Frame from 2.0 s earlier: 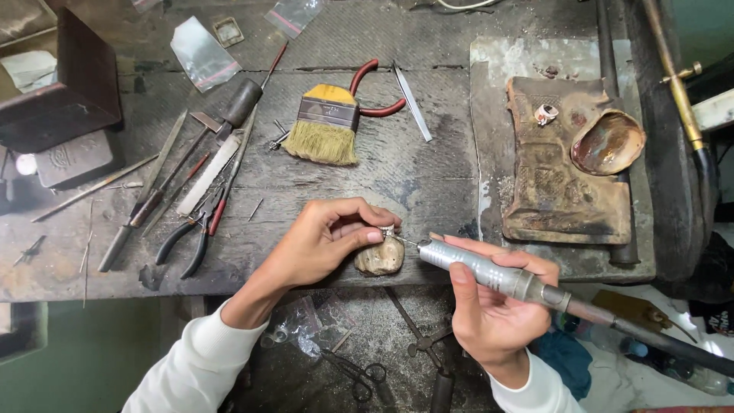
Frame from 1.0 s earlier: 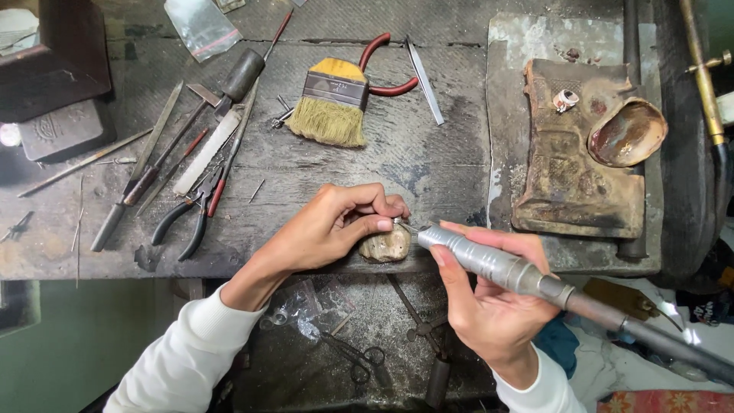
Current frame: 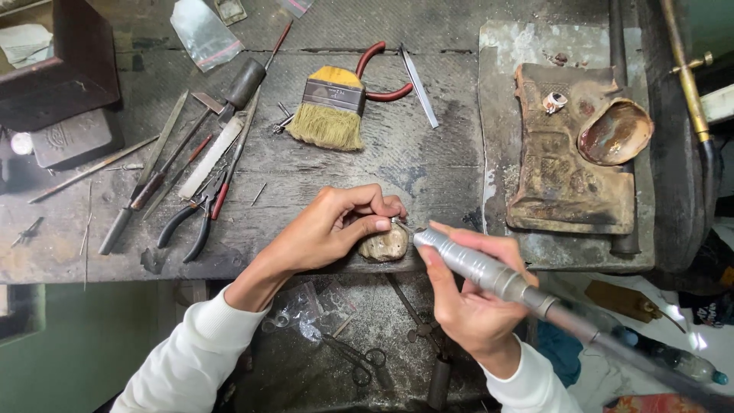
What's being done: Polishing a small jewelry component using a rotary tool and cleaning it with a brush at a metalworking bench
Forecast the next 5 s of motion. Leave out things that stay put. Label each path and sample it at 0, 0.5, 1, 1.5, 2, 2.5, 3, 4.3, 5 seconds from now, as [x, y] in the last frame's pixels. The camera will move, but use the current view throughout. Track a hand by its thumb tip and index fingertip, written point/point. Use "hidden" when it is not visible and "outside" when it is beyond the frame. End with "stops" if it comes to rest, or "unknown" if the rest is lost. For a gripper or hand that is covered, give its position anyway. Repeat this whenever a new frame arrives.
silver rotary tool handpiece: [476, 267] [502, 270] [491, 264] [482, 263] [485, 259] [482, 265] [524, 244] [511, 245] [490, 263]
small silver ring: [395, 220] [394, 217] [393, 218] [394, 220] [394, 221] [396, 219] [393, 218] [382, 213] [391, 216]
left hand: [389, 222]/[374, 226] [385, 220]/[373, 225] [386, 222]/[378, 222] [388, 223]/[375, 227] [390, 223]/[372, 227] [389, 223]/[377, 227] [386, 221]/[377, 223] [378, 211]/[392, 208] [383, 218]/[397, 211]
right hand: [426, 250]/[455, 239] [462, 255]/[500, 247] [469, 263]/[512, 259] [451, 257]/[491, 251] [440, 250]/[466, 234] [437, 257]/[467, 239] [503, 237]/[538, 234] [490, 238]/[527, 233] [471, 257]/[521, 257]

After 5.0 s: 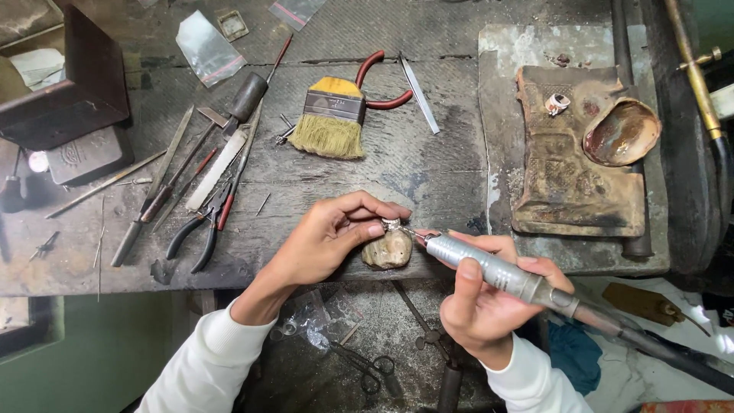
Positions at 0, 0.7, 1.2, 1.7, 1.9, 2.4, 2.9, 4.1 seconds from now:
silver rotary tool handpiece: [491, 270] [482, 269] [483, 257] [483, 268] stops
left hand: [383, 226]/[397, 218] [388, 231]/[379, 237] [388, 230]/[371, 238] [385, 229]/[370, 234] stops
right hand: [471, 264]/[522, 263] [444, 256]/[492, 247] [435, 248]/[452, 231] [446, 257]/[468, 241] [448, 253]/[468, 238] stops

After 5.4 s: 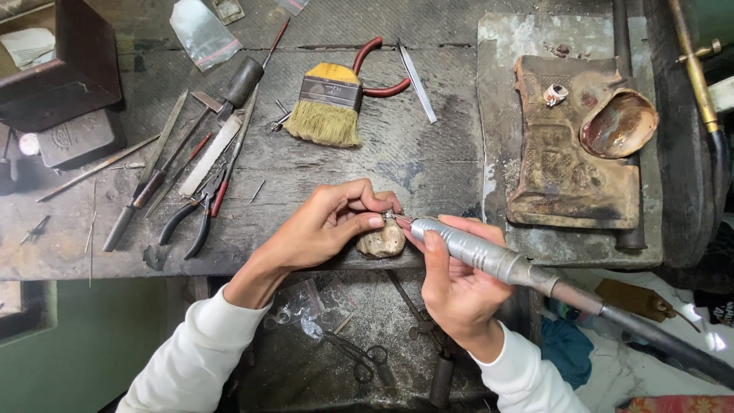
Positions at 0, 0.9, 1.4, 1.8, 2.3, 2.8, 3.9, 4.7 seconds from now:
silver rotary tool handpiece: [475, 251] [477, 246] [474, 247] [483, 254] [526, 239] [496, 256] [475, 252] [472, 257]
right hand: [426, 234]/[444, 221] [424, 230]/[437, 217] [419, 230]/[431, 214] [426, 233]/[440, 214] [500, 238]/[548, 219] [473, 253]/[507, 242] [435, 240]/[463, 228] [427, 240]/[450, 233]

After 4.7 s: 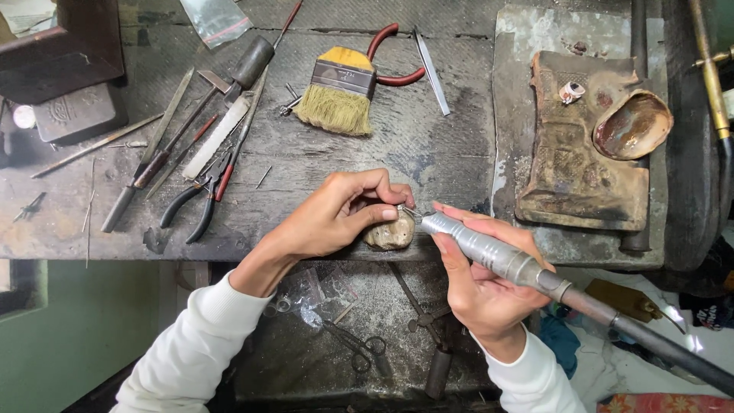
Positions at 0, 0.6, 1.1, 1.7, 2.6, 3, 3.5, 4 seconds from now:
silver rotary tool handpiece: [486, 250] [488, 249] [506, 251] [533, 241] [505, 269] [484, 273] [478, 267] [461, 276]
small silver ring: [400, 209] [401, 208] [401, 205] [387, 191] [364, 189] stops
flat silvery file: [217, 138] [217, 138] [217, 138] [217, 138] [217, 138] [217, 138] [217, 133] [276, 197]
left hand: [398, 210]/[384, 214] [396, 210]/[385, 212] [396, 209]/[390, 209] [389, 208]/[388, 184] [350, 310]/[355, 281] [216, 153]/[195, 138] [200, 155]/[195, 138] [267, 229]/[267, 209]
right hand: [441, 232]/[465, 225] [435, 227]/[460, 218] [462, 236]/[495, 226] [499, 230]/[551, 223] [473, 263]/[520, 252] [453, 274]/[498, 263] [445, 265]/[486, 249] [433, 279]/[472, 264]

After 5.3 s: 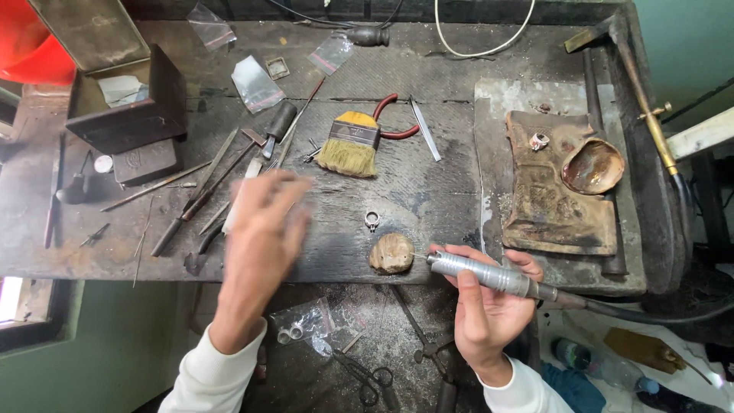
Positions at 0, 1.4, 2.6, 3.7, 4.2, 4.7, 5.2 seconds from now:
silver rotary tool handpiece: [484, 274] [476, 254] [471, 261] [475, 261] [517, 259] [482, 263] [475, 262]
small silver ring: [372, 219] [402, 233] stops
left hand: [310, 208]/[310, 183] [395, 235]/[383, 240] [397, 233]/[382, 237] [398, 235]/[391, 239] [391, 232]/[384, 236] stops
right hand: [466, 272]/[505, 261] [449, 248]/[496, 246] [425, 242]/[437, 236] [417, 241]/[428, 231] [478, 245]/[523, 242] [447, 251]/[463, 242] [435, 247]/[456, 241]

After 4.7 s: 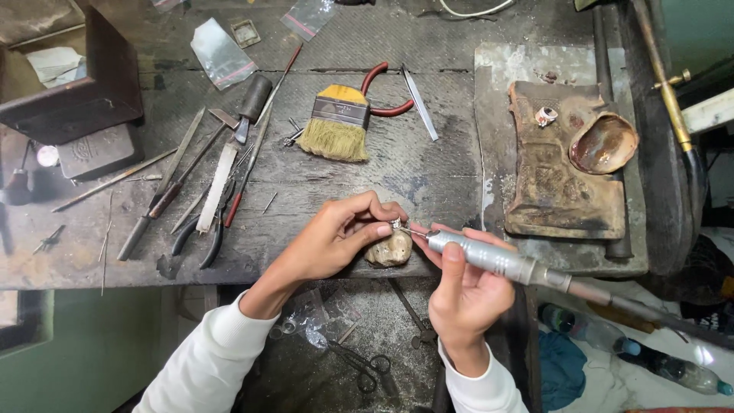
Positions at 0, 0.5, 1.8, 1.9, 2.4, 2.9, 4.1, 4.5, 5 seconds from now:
silver rotary tool handpiece: [489, 257] [480, 256] [475, 258] [479, 260] [533, 261] [532, 255] [528, 245] stops
small silver ring: [396, 225] [396, 226] [397, 227] [397, 226] [395, 225] [385, 218] [377, 219] [383, 234] [383, 239]
left hand: [389, 228]/[379, 230] [388, 228]/[374, 233] [392, 229]/[385, 231] [391, 230]/[385, 229] [387, 228]/[383, 230] [377, 229]/[374, 208] [362, 210]/[377, 210] [383, 240]/[392, 217] [382, 245]/[381, 232]
right hand: [450, 245]/[467, 234] [437, 242]/[458, 233] [414, 237]/[429, 227] [425, 240]/[438, 230] [485, 240]/[498, 227] [490, 240]/[501, 223] [485, 234]/[534, 216] [483, 235]/[529, 216] [481, 232]/[525, 215]

